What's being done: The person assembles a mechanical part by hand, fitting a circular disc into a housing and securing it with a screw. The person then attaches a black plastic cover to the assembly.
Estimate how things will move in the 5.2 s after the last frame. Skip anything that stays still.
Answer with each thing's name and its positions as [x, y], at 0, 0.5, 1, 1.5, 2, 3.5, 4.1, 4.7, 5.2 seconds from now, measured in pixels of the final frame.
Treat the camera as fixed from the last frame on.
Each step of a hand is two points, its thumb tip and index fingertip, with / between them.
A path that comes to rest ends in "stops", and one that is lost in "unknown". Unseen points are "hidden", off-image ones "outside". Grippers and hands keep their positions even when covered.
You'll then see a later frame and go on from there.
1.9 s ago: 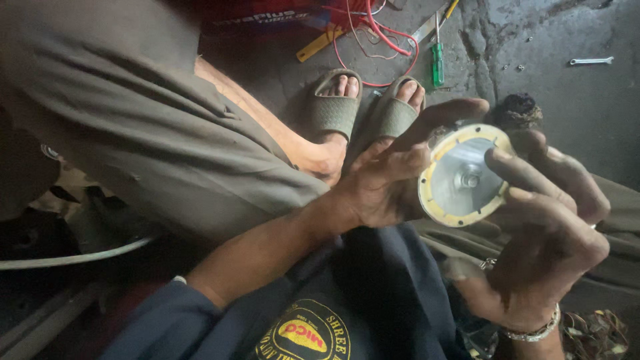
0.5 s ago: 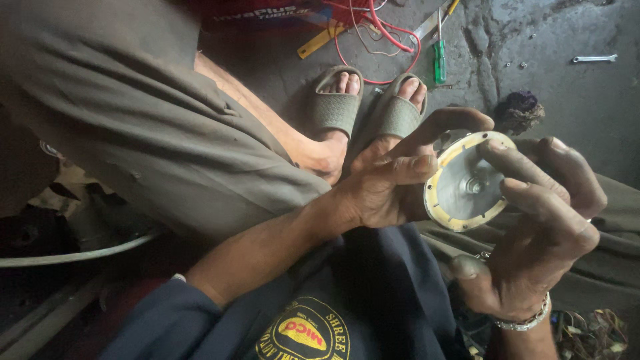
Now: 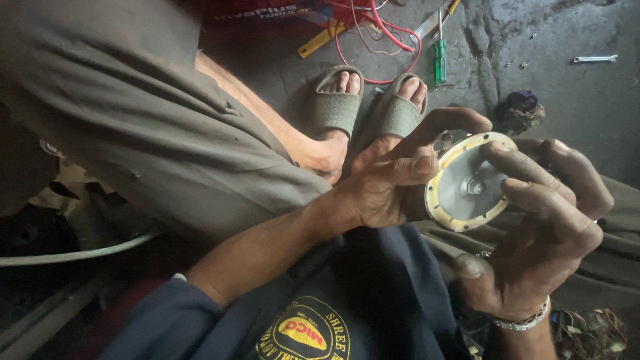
silver diaphragm disc with centre stud: [472, 184] [471, 188] [470, 194] [472, 194] [472, 194] [502, 151] [523, 133] [523, 138] [531, 141]
yellow gasket ring: [472, 182] [471, 187] [468, 192] [470, 193] [471, 193] [502, 150] [517, 137] [522, 142] hidden
black plastic horn cover: hidden hidden [478, 301] [478, 301] [478, 301] [630, 236] [594, 128] [534, 94] [546, 89]
round metal horn housing with terminals: [447, 143] [443, 149] [442, 154] [442, 155] [442, 155] [462, 128] [478, 128] [489, 129] [498, 135]
left hand: [433, 162]/[467, 134] [436, 163]/[467, 140] [427, 172]/[472, 134] [422, 173]/[470, 147] [431, 173]/[471, 148] [457, 149]/[495, 113] [498, 153]/[517, 111] [516, 157]/[528, 118] [523, 170]/[548, 117]
right hand: [452, 248]/[527, 190] [486, 200]/[543, 182] [504, 166]/[539, 167] [504, 164]/[538, 165] [527, 168]/[560, 152] [603, 284]/outside [585, 207]/outside [549, 168]/outside [564, 168]/outside

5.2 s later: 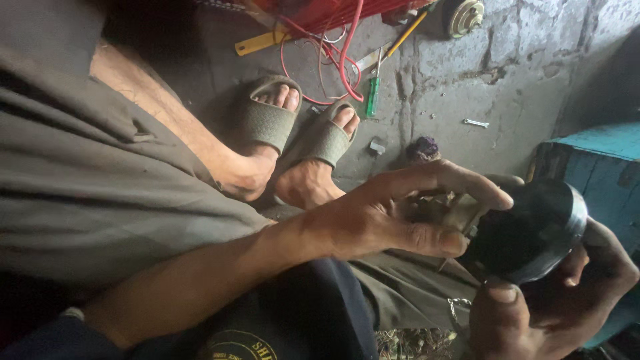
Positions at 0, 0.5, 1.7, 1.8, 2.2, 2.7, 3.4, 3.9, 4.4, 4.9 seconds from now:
silver diaphragm disc with centre stud: [467, 228] [470, 225] [461, 220] [461, 220] [458, 217] hidden hidden hidden hidden hidden
yellow gasket ring: hidden hidden [459, 226] [459, 226] [474, 220] [457, 214] [457, 214] hidden hidden hidden
black plastic horn cover: [528, 232] [527, 225] [503, 237] [503, 237] [520, 228] [494, 232] [493, 236] [484, 242] [467, 234] [411, 273]
round metal horn housing with terminals: [442, 212] [441, 211] [429, 202] [430, 202] [433, 197] [438, 200] [441, 200] [440, 222] [437, 224] [442, 252]
left hand: [455, 252]/[485, 212] [455, 249]/[489, 209] [448, 235]/[472, 199] [447, 230]/[469, 194] [442, 214]/[482, 163] [442, 218]/[472, 183] [443, 216]/[472, 178] [445, 213]/[472, 174] [451, 203]/[450, 184] [472, 220]/[490, 217]
right hand: [491, 269]/[578, 231] [491, 263]/[577, 229] [469, 269]/[573, 235] [473, 269]/[572, 237] [483, 261]/[582, 231] [451, 270]/[545, 223] [440, 259]/[528, 217] [424, 253]/[509, 192] [417, 230]/[472, 184] [456, 261]/[415, 216]

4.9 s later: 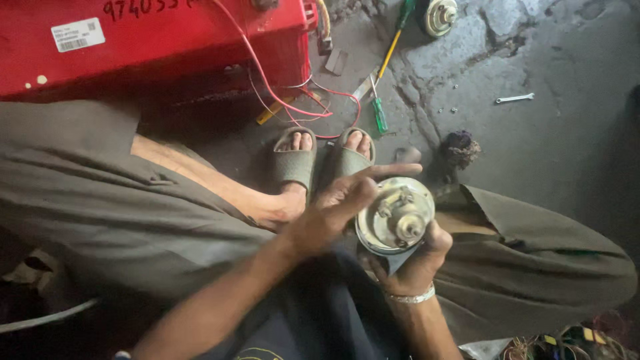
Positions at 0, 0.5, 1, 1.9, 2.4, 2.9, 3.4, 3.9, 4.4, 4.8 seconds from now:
silver diaphragm disc with centre stud: hidden hidden hidden hidden hidden [348, 168] [367, 178] [375, 189] [370, 191] [378, 183]
black plastic horn cover: [398, 245] [382, 211] [324, 185] [349, 194] [347, 202] [348, 197] [365, 210] [372, 219] [368, 221] [378, 194]
round metal horn housing with terminals: [396, 215] [376, 182] [308, 151] [351, 165] [347, 167] [469, 227] [423, 328] [436, 325] stops
left hand: [375, 179]/[420, 171] [341, 168]/[347, 140] [275, 130]/[313, 117] [314, 125]/[361, 128] [316, 130]/[335, 135] [313, 127]/[363, 132] [338, 135]/[345, 151] [351, 144]/[376, 141] [345, 155]/[358, 138] [358, 180]/[355, 145]
right hand: [444, 222]/[395, 195] [419, 179]/[387, 151] [411, 150]/[397, 155] [429, 96]/[423, 85] [332, 188]/[356, 128] [438, 206]/[470, 186] [427, 338]/[434, 318] [473, 324]/[524, 320] [356, 193]/[366, 182] [496, 260]/[489, 230]

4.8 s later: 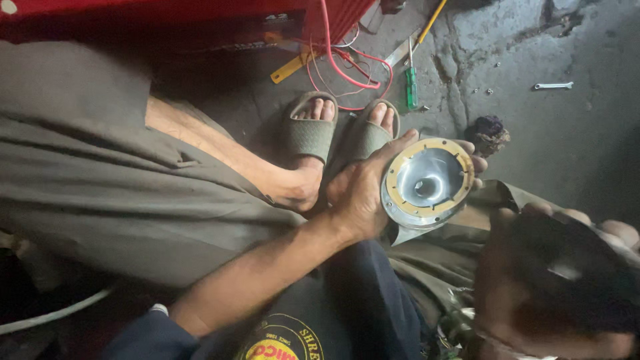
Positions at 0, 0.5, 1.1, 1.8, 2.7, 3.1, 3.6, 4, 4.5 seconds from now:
silver diaphragm disc with centre stud: [439, 178] [462, 166] [497, 147] [476, 163] [497, 161] [500, 185] [470, 213] [465, 205] [471, 208]
yellow gasket ring: [429, 178] [423, 177] [430, 189] [432, 200] [433, 197] [433, 196] [430, 185] [429, 183] [429, 179]
black plastic horn cover: [426, 188] [418, 188] [421, 195] [424, 204] [427, 199] [426, 198] [428, 185] stops
left hand: [403, 170]/[407, 130] [395, 166]/[399, 129] [405, 179]/[414, 141] [407, 155]/[423, 138] [409, 141]/[423, 138] [412, 138]/[400, 110] [390, 127]/[396, 107] [392, 134]/[392, 110] [403, 150]/[409, 119]
right hand: [601, 293]/[588, 254] [515, 222]/[543, 198] [439, 171]/[443, 150] [431, 196]/[417, 170] [436, 185]/[443, 160] [433, 200]/[442, 181] [412, 234]/[416, 215] [414, 238]/[422, 214] [405, 227]/[415, 204]

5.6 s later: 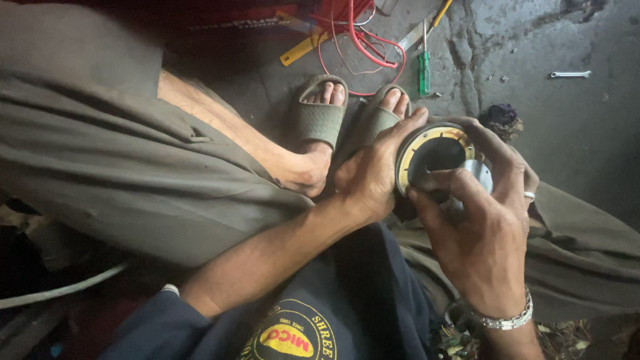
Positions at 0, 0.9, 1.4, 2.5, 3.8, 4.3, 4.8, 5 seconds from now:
silver diaphragm disc with centre stud: [478, 180] [509, 173] [507, 173] [528, 198] [523, 220] [519, 203] [489, 190] [477, 185]
yellow gasket ring: [436, 164] [441, 170] [444, 174] [438, 169] [441, 170] [439, 166] [440, 168] [421, 158]
left hand: [406, 133]/[416, 106] [412, 152]/[425, 116] [417, 153]/[431, 117] [411, 154]/[420, 116] [416, 140]/[434, 117] [415, 151]/[424, 112] [415, 119]/[416, 92] [418, 124]/[418, 100]
right hand: [412, 199]/[429, 182] [441, 182]/[455, 152] [443, 177]/[451, 154] [477, 200]/[487, 176] [481, 197]/[509, 172] [470, 197]/[495, 179] [449, 191]/[513, 147] [375, 183]/[444, 112]

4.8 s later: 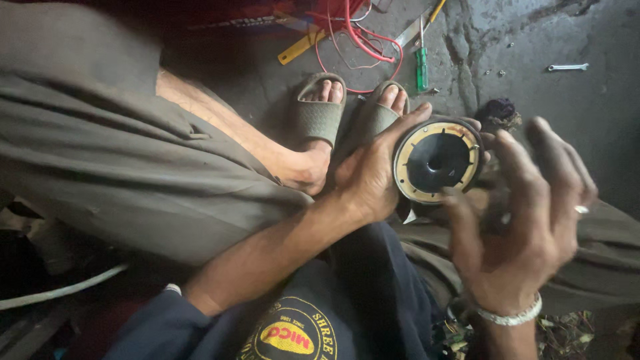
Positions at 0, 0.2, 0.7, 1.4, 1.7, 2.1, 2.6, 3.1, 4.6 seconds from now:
silver diaphragm disc with centre stud: [484, 182] [471, 176] [438, 163] [438, 162] [437, 162] [432, 159] [435, 172] [426, 173] [422, 161]
yellow gasket ring: [437, 162] [417, 152] hidden hidden hidden hidden hidden hidden hidden
black plastic horn cover: [436, 165] [420, 164] [422, 202] [420, 205] [419, 206] [414, 201] [415, 209] [406, 206] [405, 202]
left hand: [409, 112]/[411, 86] [413, 117]/[414, 94] [416, 110]/[411, 86] [399, 107]/[407, 91] [405, 109]/[406, 92] [398, 108]/[402, 90] [404, 121]/[402, 96] [405, 117]/[454, 136] [389, 94]/[439, 119]
right hand: [443, 183]/[507, 137] [369, 177]/[437, 103] [431, 171]/[453, 140] [437, 164]/[452, 139] [428, 165]/[451, 135] [428, 162]/[446, 134] [424, 174]/[503, 162] [423, 184]/[487, 182] [416, 170]/[456, 162]

